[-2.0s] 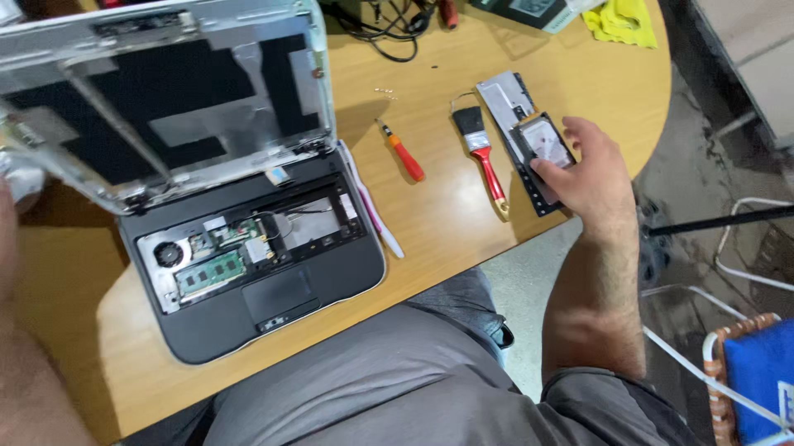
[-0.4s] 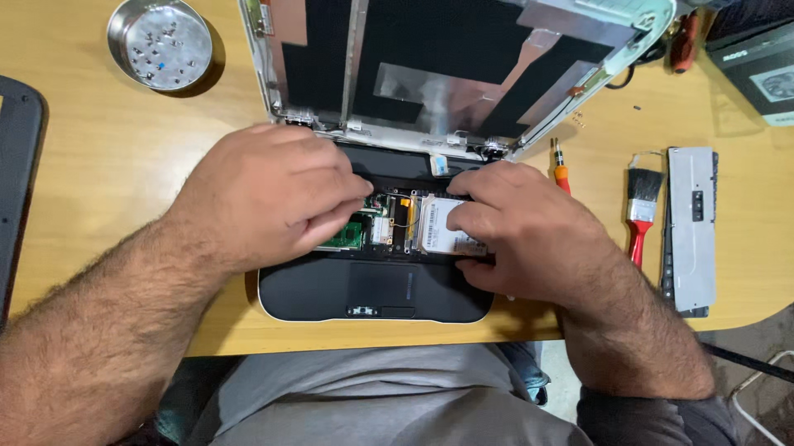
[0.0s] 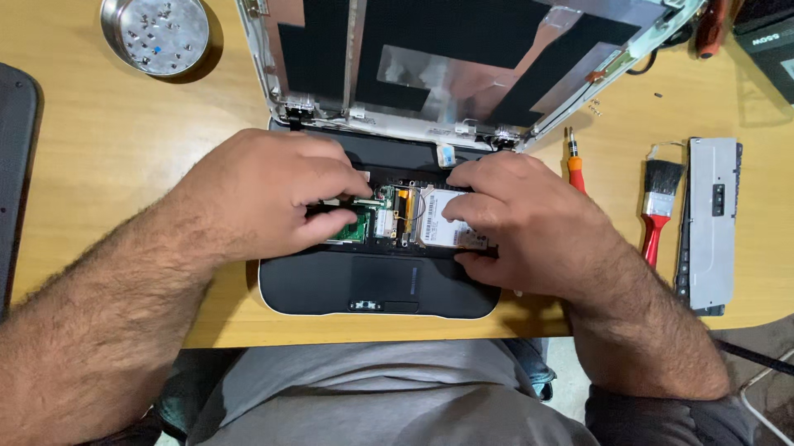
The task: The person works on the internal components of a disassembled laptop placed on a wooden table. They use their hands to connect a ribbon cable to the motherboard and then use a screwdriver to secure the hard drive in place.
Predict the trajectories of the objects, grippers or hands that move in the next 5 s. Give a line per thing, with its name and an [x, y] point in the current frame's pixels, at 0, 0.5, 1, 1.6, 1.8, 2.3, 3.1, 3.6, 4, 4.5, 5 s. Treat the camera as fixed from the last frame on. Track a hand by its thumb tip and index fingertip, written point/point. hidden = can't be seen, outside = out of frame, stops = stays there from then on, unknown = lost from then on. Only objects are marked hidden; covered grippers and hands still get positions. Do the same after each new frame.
orange ribbon cable: [406, 203] [400, 205] [394, 206] [392, 204] stops
left hand: [346, 222]/[363, 199] [339, 242]/[356, 215] [342, 247]/[359, 215] [341, 247]/[356, 218] [339, 248]/[353, 217] [340, 247]/[355, 217] [339, 243]/[354, 220] [345, 245]/[362, 219] [343, 244]/[362, 216] [338, 248]/[358, 222] [341, 246]/[351, 220]
right hand: [466, 257]/[454, 220] [462, 263]/[451, 233] [456, 256]/[443, 234] [445, 254]/[439, 233] [443, 252]/[441, 230] [453, 260]/[443, 232] [494, 252]/[498, 217] [488, 242]/[478, 219] [483, 241]/[488, 227] [468, 235]/[481, 229] [395, 205]/[394, 202]

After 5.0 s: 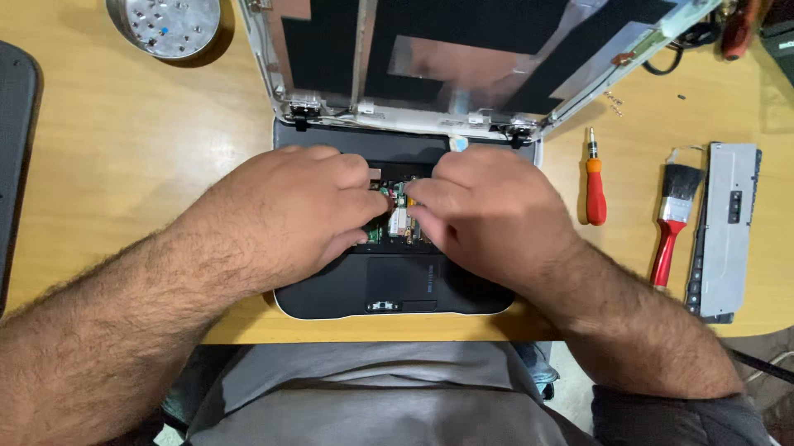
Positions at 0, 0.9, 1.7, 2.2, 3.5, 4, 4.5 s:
left hand: [356, 244]/[368, 218] [357, 241]/[370, 214] [357, 240]/[358, 225] [352, 234]/[352, 229] [361, 231]/[355, 226] [364, 234]/[359, 226] [374, 236]/[368, 220]
right hand: [416, 204]/[415, 201] [418, 199]/[423, 203] [409, 191]/[418, 197] [408, 192]/[412, 192] [413, 194]/[417, 205] [414, 201]/[414, 207] [420, 200]/[432, 215]

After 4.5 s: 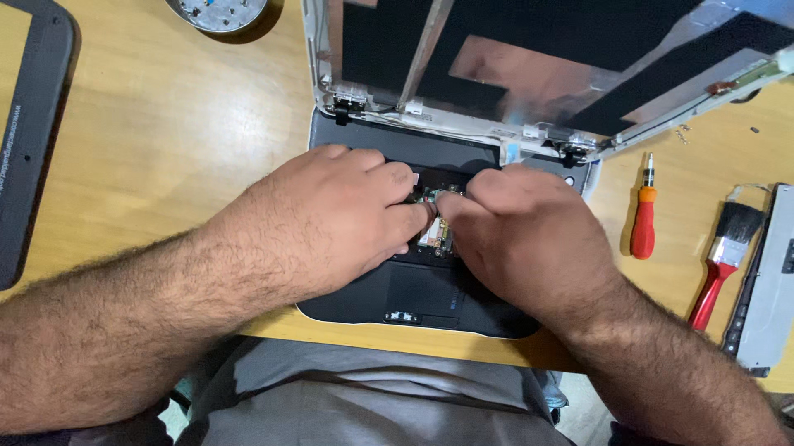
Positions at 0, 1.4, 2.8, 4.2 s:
left hand: [405, 244]/[400, 226] [415, 230]/[405, 220] [398, 220]/[392, 229] [398, 222]/[389, 232]
right hand: [459, 213]/[471, 230] [467, 206]/[471, 222] [460, 211]/[459, 221] [453, 214]/[456, 217]

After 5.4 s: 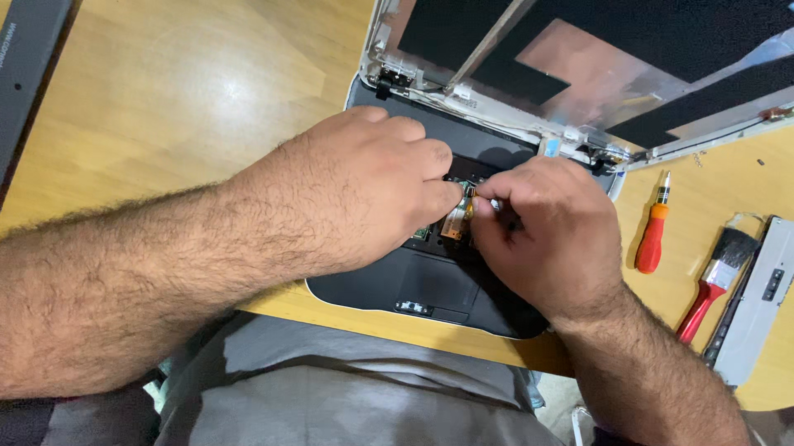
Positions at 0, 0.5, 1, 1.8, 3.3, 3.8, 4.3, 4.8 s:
left hand: [420, 202]/[412, 214] [423, 200]/[415, 211] [415, 193]/[408, 210] [400, 199]/[414, 203] [406, 202]/[419, 204] [410, 200]/[415, 207] stops

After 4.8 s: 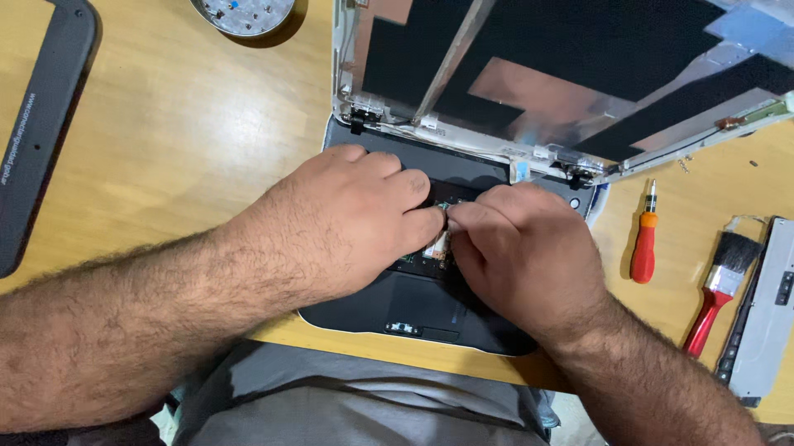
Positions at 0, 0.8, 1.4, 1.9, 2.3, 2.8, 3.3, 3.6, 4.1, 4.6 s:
left hand: [396, 229]/[408, 234] [387, 219]/[388, 236] [401, 224]/[395, 238] [392, 221]/[393, 232] [391, 221]/[393, 232] [388, 223]/[391, 240] [414, 241]/[412, 228] [417, 237]/[413, 227] [416, 244]/[405, 229] [374, 227]/[368, 214]
right hand: [460, 225]/[459, 233] [461, 220]/[460, 230] [457, 221]/[456, 226] [460, 222]/[454, 227] [461, 222]/[456, 232] [466, 224]/[463, 229] [470, 227]/[466, 236] [479, 222]/[472, 230] [460, 228]/[461, 222] [615, 269]/[664, 225]

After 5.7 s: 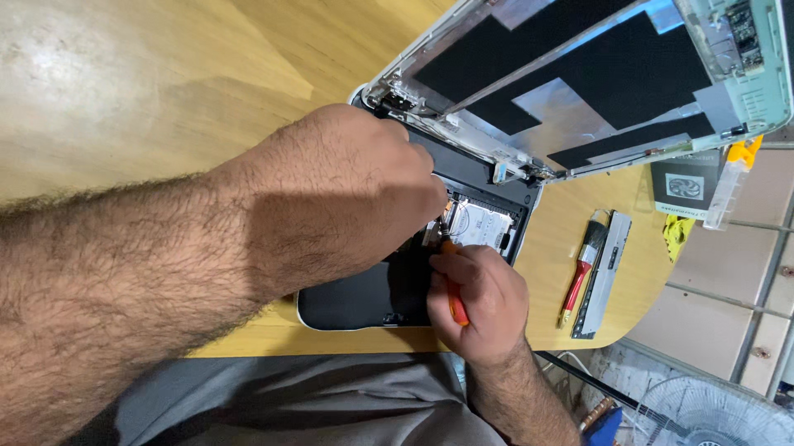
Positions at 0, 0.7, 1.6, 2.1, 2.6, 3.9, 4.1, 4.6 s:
red and orange screwdriver: [452, 275] [454, 278] [554, 267] [549, 240] [567, 224] hidden hidden hidden
left hand: [396, 208]/[389, 228] [396, 210]/[387, 231] [400, 208]/[391, 225] [385, 206]/[399, 218] [372, 198]/[369, 231] [403, 178]/[376, 221] [402, 180]/[378, 221] [402, 187]/[384, 223]
right hand: [442, 279]/[438, 266] [445, 282]/[441, 270] [530, 292]/[537, 267] [550, 248]/[560, 229] [447, 217]/[451, 218] [443, 215]/[452, 216] [444, 210]/[454, 214] [448, 208]/[455, 215]

